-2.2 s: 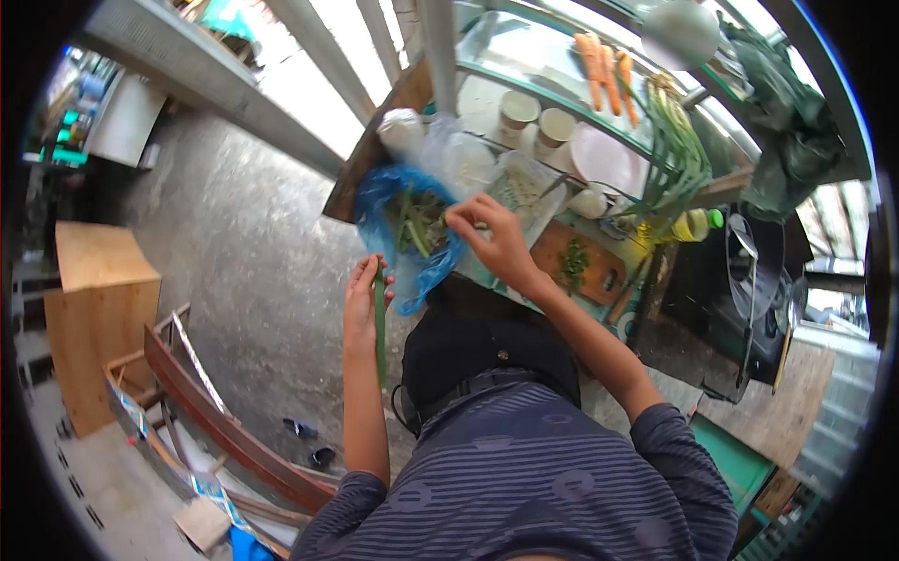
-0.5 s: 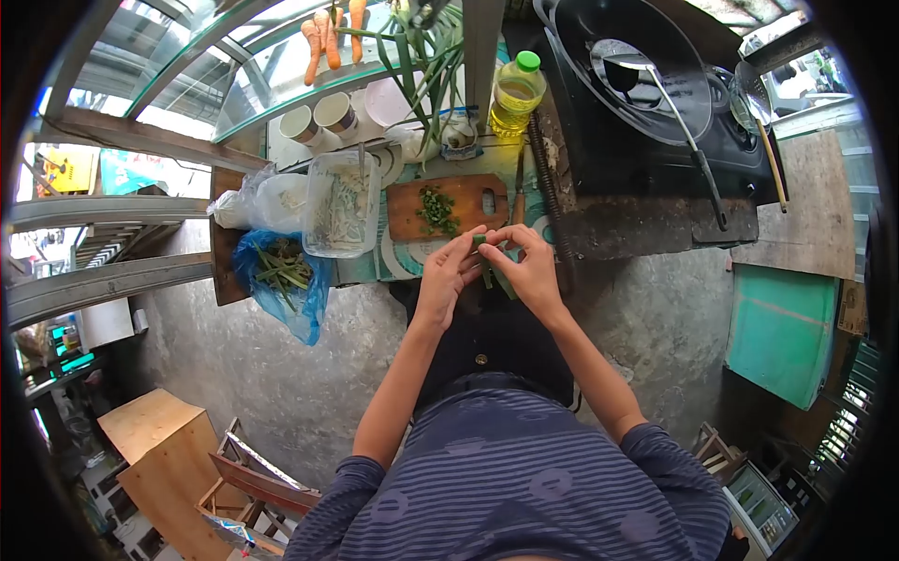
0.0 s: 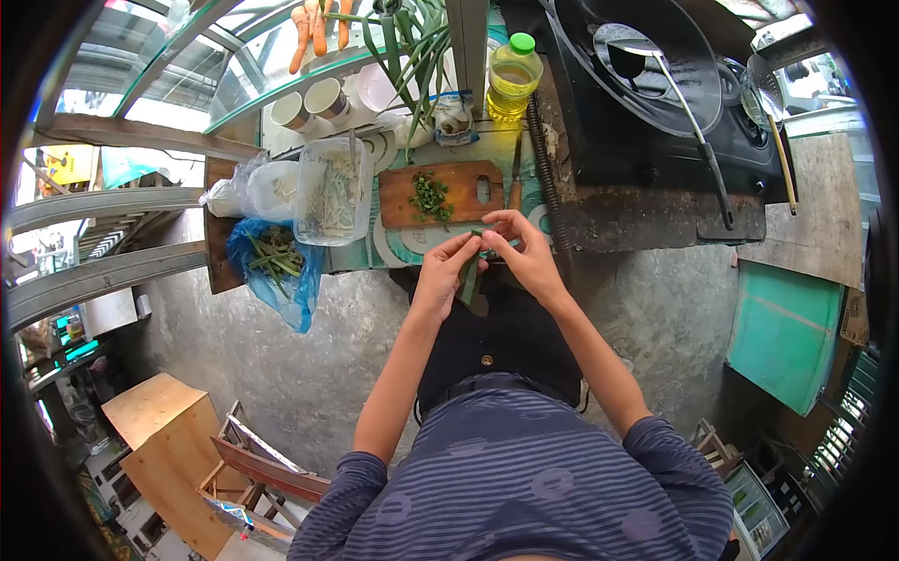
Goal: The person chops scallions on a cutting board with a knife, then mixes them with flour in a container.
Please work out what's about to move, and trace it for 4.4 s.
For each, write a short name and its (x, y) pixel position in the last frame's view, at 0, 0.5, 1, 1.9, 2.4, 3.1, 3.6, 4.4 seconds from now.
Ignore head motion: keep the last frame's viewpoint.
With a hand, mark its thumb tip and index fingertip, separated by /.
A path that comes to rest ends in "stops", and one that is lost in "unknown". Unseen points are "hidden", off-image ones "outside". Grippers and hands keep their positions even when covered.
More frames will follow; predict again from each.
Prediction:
green scallion leaf: (471, 273) (470, 262) (441, 235) (434, 235) (446, 232) (455, 206) (463, 200) (461, 200)
wooden-handled knife: (515, 177) (515, 177) (518, 181) (498, 263) (490, 253) (500, 234) stops
left hand: (474, 239)/(483, 237) (474, 245)/(483, 242) (451, 236)/(447, 223) (440, 235)/(432, 221) (448, 241)/(445, 234) (452, 206)/(456, 217) (461, 200)/(454, 210) (458, 202)/(449, 211)
right hand: (484, 240)/(485, 229) (495, 209)/(502, 210) (526, 204)/(533, 190) (517, 292)/(522, 272) (509, 281)/(512, 266) (513, 240)/(513, 242) (511, 238)/(510, 248) (502, 239)/(511, 248)

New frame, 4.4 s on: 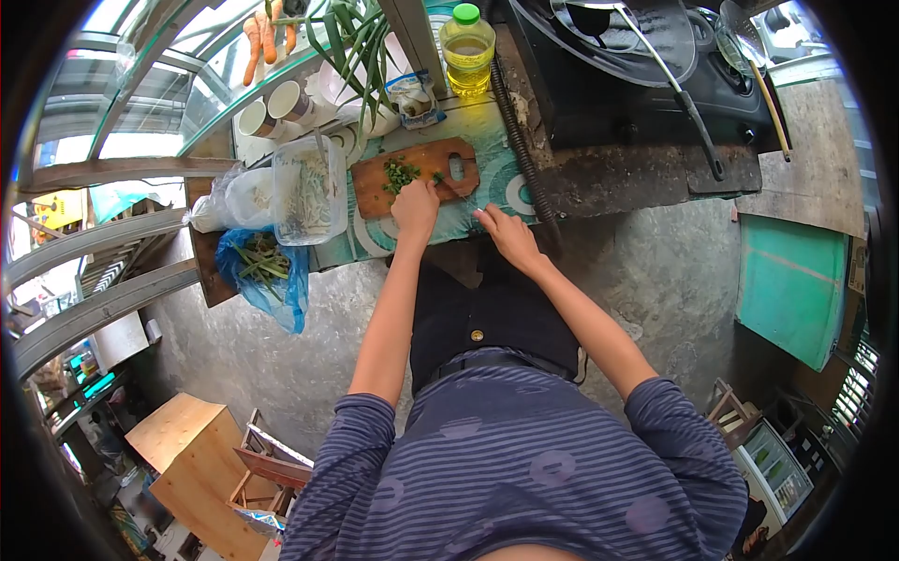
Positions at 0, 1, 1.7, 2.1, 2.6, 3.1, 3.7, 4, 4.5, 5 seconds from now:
green scallion leaf: (434, 181) (433, 180) (432, 181) (424, 186) (423, 188) (424, 188) (425, 189) (423, 190) (423, 192) (415, 193)
right hand: (479, 215)/(491, 223) (473, 219)/(488, 229) (478, 224)/(489, 242) (477, 223)/(490, 240) (468, 217)/(480, 228) (477, 220)/(489, 233) (471, 221)/(483, 231) (473, 226)/(484, 241) stops

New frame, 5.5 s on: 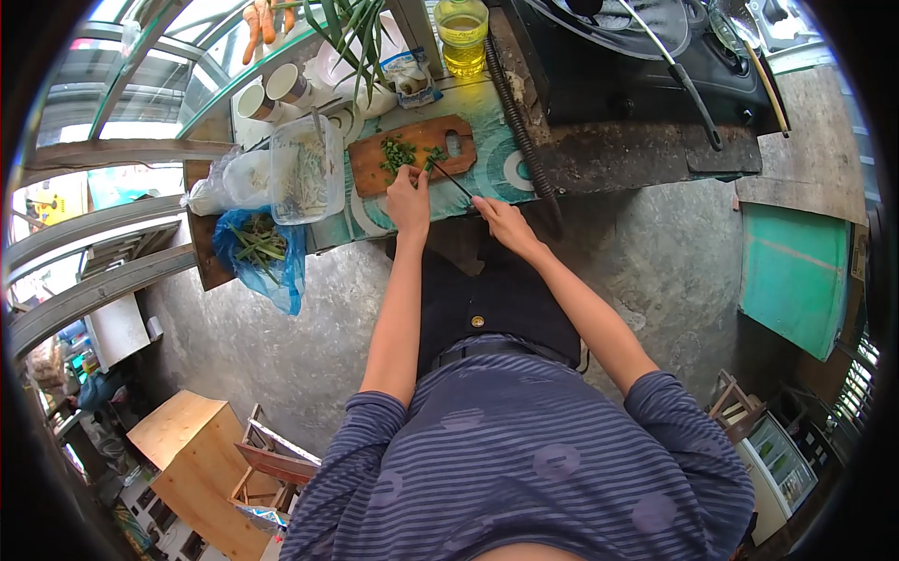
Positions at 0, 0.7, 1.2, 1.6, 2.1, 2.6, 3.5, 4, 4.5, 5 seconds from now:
wooden-handled knife: (465, 192) (465, 192) (467, 188) (468, 187) (470, 179) (468, 173) (466, 177) (468, 175) (461, 181) (456, 180)
right hand: (475, 197)/(487, 220) (476, 200)/(489, 217) (477, 196)/(491, 215) (480, 194)/(496, 212) (480, 181)/(497, 185) (482, 179)/(498, 192) (479, 180)/(499, 195) (483, 182)/(496, 192) (477, 187)/(495, 201) (467, 187)/(485, 208)

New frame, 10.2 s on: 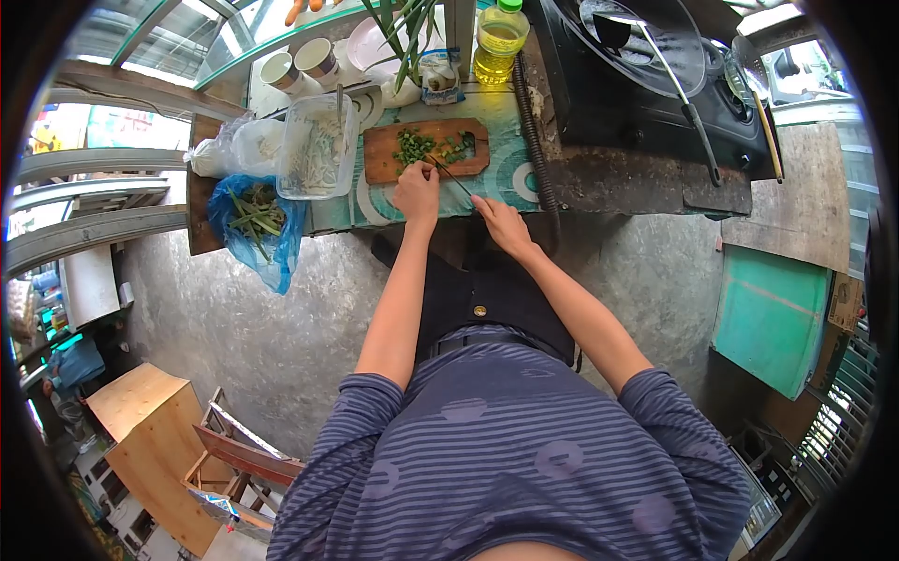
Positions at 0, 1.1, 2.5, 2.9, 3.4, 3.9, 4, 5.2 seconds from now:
wooden-handled knife: (465, 191) (467, 191) (474, 180) (505, 152) (487, 165) stops
left hand: (433, 169)/(429, 171) (433, 169)/(430, 172) (433, 166)/(429, 163) (438, 162)/(434, 154) (409, 235)/(411, 227) (374, 241)/(375, 233) (371, 241)/(373, 233) (332, 238)/(337, 229)
right hand: (475, 197)/(485, 216) (477, 199)/(487, 215) (485, 191)/(493, 213) (511, 171)/(515, 169) (474, 150)/(472, 136) (463, 144)/(467, 136) (457, 143)/(459, 136) (465, 125)/(458, 118)

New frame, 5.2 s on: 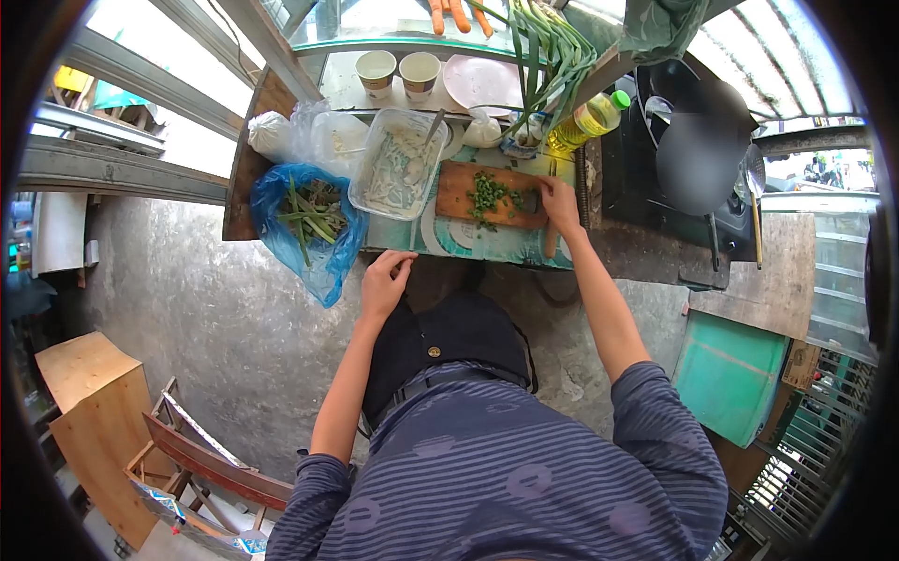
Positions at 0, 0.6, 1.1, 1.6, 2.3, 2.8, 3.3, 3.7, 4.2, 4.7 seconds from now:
left hand: (409, 262)/(414, 255) (411, 247)/(415, 243) (417, 238)/(422, 234) (419, 253)/(423, 249) (476, 241)/(467, 234) (481, 237)/(475, 235) (478, 202)/(477, 191) (354, 251)/(344, 247) (326, 156)/(302, 142) (300, 168)/(287, 158)
right hand: (541, 185)/(535, 177) (540, 207)/(539, 202) (531, 175)/(532, 172) (509, 162)/(510, 158) (504, 164)/(517, 165) (504, 161)/(512, 162) (520, 192)/(516, 200) (350, 147)/(359, 143) (349, 147)/(349, 139) (349, 138)/(350, 137)

